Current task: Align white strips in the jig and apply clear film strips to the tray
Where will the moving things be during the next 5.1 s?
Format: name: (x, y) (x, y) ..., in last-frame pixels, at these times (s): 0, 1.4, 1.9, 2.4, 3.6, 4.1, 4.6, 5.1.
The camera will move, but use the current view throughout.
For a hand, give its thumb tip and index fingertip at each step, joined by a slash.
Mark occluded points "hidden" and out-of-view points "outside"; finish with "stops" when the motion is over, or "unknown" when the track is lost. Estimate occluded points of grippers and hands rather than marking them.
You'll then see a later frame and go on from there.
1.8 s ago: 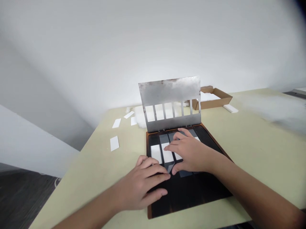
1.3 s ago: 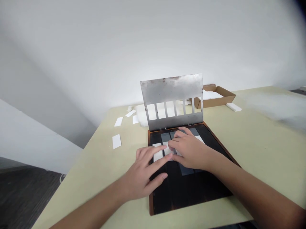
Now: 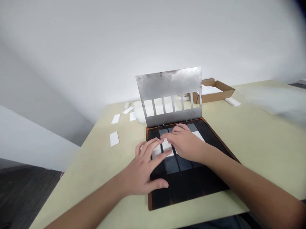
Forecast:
right hand: (173, 141)/(163, 140) (185, 147)/(165, 145) (177, 147)/(165, 143) (190, 144)/(165, 144) (169, 151)/(156, 139) (172, 146)/(158, 138) (163, 162)/(158, 137) (165, 160)/(158, 139)

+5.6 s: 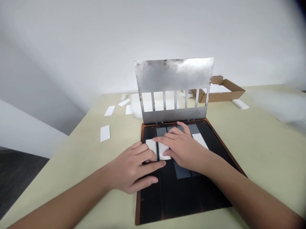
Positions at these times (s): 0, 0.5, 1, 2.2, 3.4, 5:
left hand: (155, 180)/(165, 167) (159, 174)/(169, 158) (156, 177)/(164, 163) (160, 187)/(166, 162) (157, 176)/(165, 161) (168, 154)/(170, 155)
right hand: (166, 150)/(155, 141) (168, 148)/(156, 141) (165, 151)/(155, 141) (162, 146)/(162, 141) (167, 146)/(166, 151) (184, 142)/(180, 142)

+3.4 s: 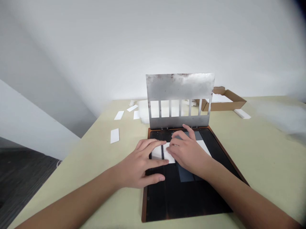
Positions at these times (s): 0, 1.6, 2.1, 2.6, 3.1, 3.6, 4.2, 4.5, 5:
left hand: (162, 177)/(170, 163) (173, 157)/(175, 158) (171, 157)/(176, 156) (171, 157)/(177, 155) (171, 158)/(175, 156) (178, 185)/(186, 177) (178, 189)/(187, 179) (183, 196)/(190, 182) (177, 168)/(183, 155)
right hand: (172, 150)/(171, 155) (188, 146)/(184, 146) (188, 150)/(183, 145) (190, 146)/(184, 145) (192, 144)/(184, 143) (194, 148)/(183, 150) (195, 150)/(184, 155) (195, 151)/(183, 151) (185, 165)/(179, 144)

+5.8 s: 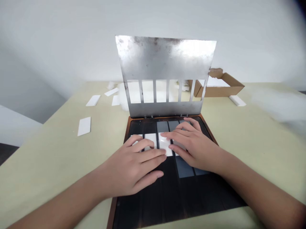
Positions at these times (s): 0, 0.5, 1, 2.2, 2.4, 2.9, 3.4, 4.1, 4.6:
left hand: (161, 171)/(169, 159) (158, 169)/(167, 157) (159, 169)/(165, 155) (156, 176)/(169, 166) (159, 173)/(169, 160) (161, 168)/(165, 153) (161, 176)/(168, 163) (163, 170)/(174, 157) (159, 166)/(168, 151)
right hand: (173, 145)/(163, 137) (172, 150)/(164, 140) (170, 152)/(163, 140) (169, 149)/(162, 138) (169, 149)/(162, 138) (168, 158)/(161, 138) (167, 147)/(161, 137) (176, 146)/(161, 138) (172, 151)/(161, 137)

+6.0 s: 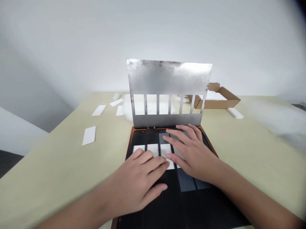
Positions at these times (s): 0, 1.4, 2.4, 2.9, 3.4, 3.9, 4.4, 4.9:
right hand: (169, 154)/(165, 139) (170, 149)/(166, 142) (172, 149)/(167, 148) (171, 151)/(164, 144) (169, 149)/(162, 141) (169, 150)/(166, 151) (171, 152)/(166, 154) (172, 153)/(167, 155)

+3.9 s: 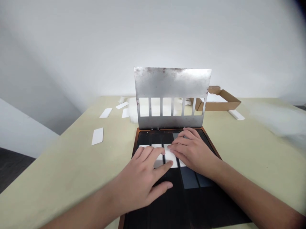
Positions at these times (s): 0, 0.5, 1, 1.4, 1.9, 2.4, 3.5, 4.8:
left hand: (170, 182)/(173, 164) (168, 178)/(173, 163) (169, 179)/(173, 163) (169, 178)/(173, 163) (170, 181)/(173, 165) (180, 168)/(172, 167) (190, 196)/(189, 180) (191, 199)/(190, 181)
right hand: (173, 149)/(169, 150) (175, 152)/(170, 153) (175, 152)/(171, 154) (175, 152)/(171, 154) (178, 153)/(178, 159) (197, 137)/(191, 135) (188, 165)/(181, 146) (187, 164)/(181, 148)

